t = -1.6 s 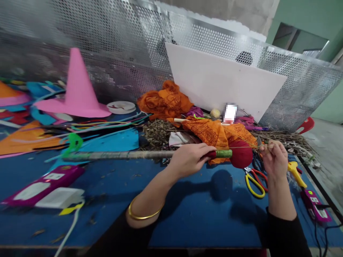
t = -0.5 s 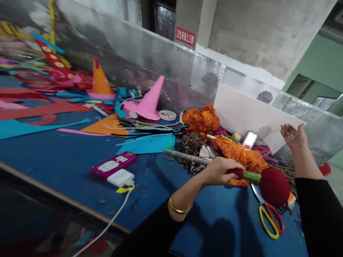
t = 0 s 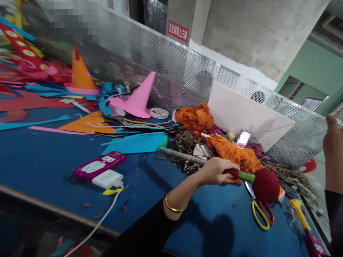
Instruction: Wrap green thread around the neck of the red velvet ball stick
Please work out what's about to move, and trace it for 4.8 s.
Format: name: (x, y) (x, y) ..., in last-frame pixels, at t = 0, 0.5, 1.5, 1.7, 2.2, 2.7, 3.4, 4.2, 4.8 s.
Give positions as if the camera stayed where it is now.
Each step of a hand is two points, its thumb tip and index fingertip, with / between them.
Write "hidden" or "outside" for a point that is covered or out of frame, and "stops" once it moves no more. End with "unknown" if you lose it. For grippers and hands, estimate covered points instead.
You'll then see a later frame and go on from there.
stick with red velvet ball: (205, 163) (203, 163) (212, 153) (212, 155) (216, 160) (210, 165) (213, 167) (210, 170) (213, 167)
green thread: (284, 126) (270, 136) (240, 155) (244, 152) (243, 158) (246, 157) (253, 157) (249, 158) (251, 158)
left hand: (233, 177)/(240, 172) (234, 173)/(241, 167) (232, 156)/(237, 151) (233, 156)/(236, 152) (238, 162)/(238, 157) (233, 163)/(235, 158) (235, 167)/(236, 165) (233, 172)/(236, 168) (237, 171)/(240, 169)

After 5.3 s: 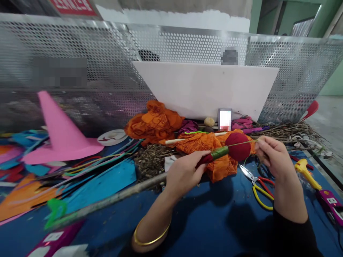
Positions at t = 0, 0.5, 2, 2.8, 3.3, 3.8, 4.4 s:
stick with red velvet ball: (163, 177) (184, 176) (185, 179) (191, 176) (195, 173) (195, 172) (192, 176)
green thread: (236, 144) (222, 157) stops
left hand: (202, 163)/(210, 153) (210, 168)/(214, 158) (214, 163)/(216, 155) (216, 164)/(218, 157) (215, 161)/(216, 155) (210, 168)/(219, 153) (213, 164)/(218, 149)
right hand: (256, 141)/(256, 150) (235, 146)/(236, 141) (229, 158)/(228, 172) (224, 162)/(222, 176) (233, 151)/(232, 164) (222, 154)/(223, 152) (217, 157)/(218, 157)

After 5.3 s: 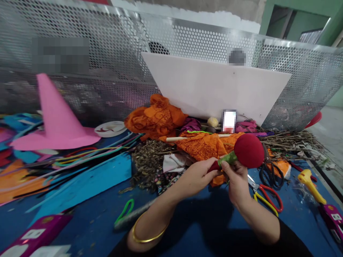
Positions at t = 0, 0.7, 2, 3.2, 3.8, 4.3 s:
stick with red velvet ball: (194, 179) (194, 178) (194, 166) (196, 172) (191, 174) (193, 177)
green thread: (225, 161) (228, 157) (219, 149) (220, 158) (223, 154) (226, 158)
left hand: (218, 171)/(217, 173) (217, 168)/(219, 166) (210, 159)/(213, 153) (217, 164)/(217, 156) (217, 165)/(219, 161) (221, 168)/(222, 166)
right hand: (222, 162)/(223, 160) (226, 157)/(227, 158) (235, 148)/(231, 152) (225, 163)/(223, 178) (228, 169)/(222, 177) (235, 162)/(231, 172)

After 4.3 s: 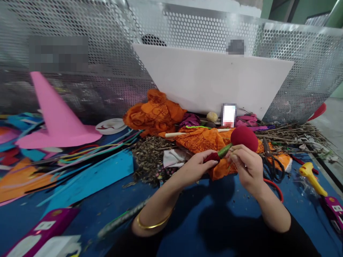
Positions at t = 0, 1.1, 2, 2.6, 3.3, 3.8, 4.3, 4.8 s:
stick with red velvet ball: (192, 171) (186, 180) (182, 176) (179, 173) (193, 166) (192, 165) (196, 168) (195, 168)
green thread: (223, 152) (223, 156) (229, 149) (230, 149) (223, 153) (217, 151) (221, 152) (224, 152)
left hand: (220, 163)/(222, 161) (220, 165)/(221, 167) (222, 165)/(225, 160) (218, 164)/(224, 156) (215, 166)/(216, 156) (214, 161)/(214, 152) (219, 162)/(221, 152) (220, 159)/(221, 152)
right hand: (233, 157)/(229, 166) (225, 162)/(223, 173) (231, 145)/(230, 154) (233, 144)/(232, 154) (252, 136)/(252, 141) (216, 160)/(212, 160) (229, 155)/(227, 169) (226, 158)/(227, 173)

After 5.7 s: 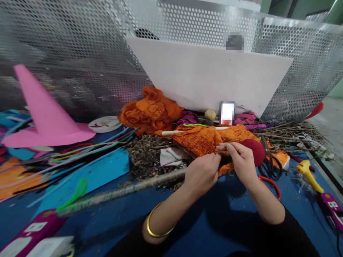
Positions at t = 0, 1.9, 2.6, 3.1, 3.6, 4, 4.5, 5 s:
stick with red velvet ball: (177, 175) (189, 162) (196, 164) (197, 164) (192, 175) (195, 173) (189, 177) (178, 179)
green thread: (221, 149) (214, 146) (218, 148) (220, 150) (223, 155) (223, 153) (221, 157) (222, 153)
left hand: (215, 163)/(218, 161) (211, 158)/(209, 149) (216, 157)/(216, 151) (220, 157)/(218, 151) (223, 164)/(225, 162) (223, 162)/(221, 160) (225, 164)/(222, 167) (220, 168)/(222, 165)
right hand: (226, 144)/(218, 149) (217, 156)/(215, 163) (232, 149)/(229, 162) (229, 157)/(227, 171) (230, 148)/(230, 162) (231, 146)/(233, 160) (231, 143)/(232, 156) (229, 142)/(227, 153)

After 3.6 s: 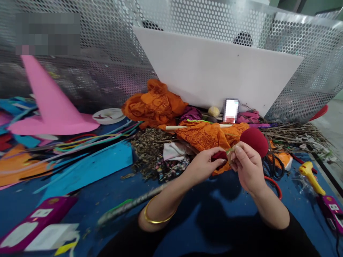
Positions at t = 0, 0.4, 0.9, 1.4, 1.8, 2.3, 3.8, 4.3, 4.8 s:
stick with red velvet ball: (196, 171) (198, 169) (192, 173) (181, 174) (177, 166) (180, 164) (191, 158) (194, 160) (200, 159)
green thread: (229, 152) (229, 150) (227, 154) (227, 150) (231, 146) (232, 145) (222, 145) (221, 144) (227, 145)
left hand: (226, 161)/(228, 159) (227, 159)/(224, 157) (229, 162)/(225, 164) (223, 166)/(224, 163) (226, 161)/(231, 155) (225, 160)/(232, 156) (216, 159)/(218, 146) (221, 155)/(223, 144) (221, 153)/(223, 145)
right hand: (236, 146)/(235, 159) (238, 143)/(238, 158) (237, 141)/(237, 154) (234, 139)/(232, 150) (237, 137)/(234, 145) (238, 137)/(235, 145) (222, 155)/(219, 163) (248, 154)/(237, 165) (243, 146)/(238, 157)

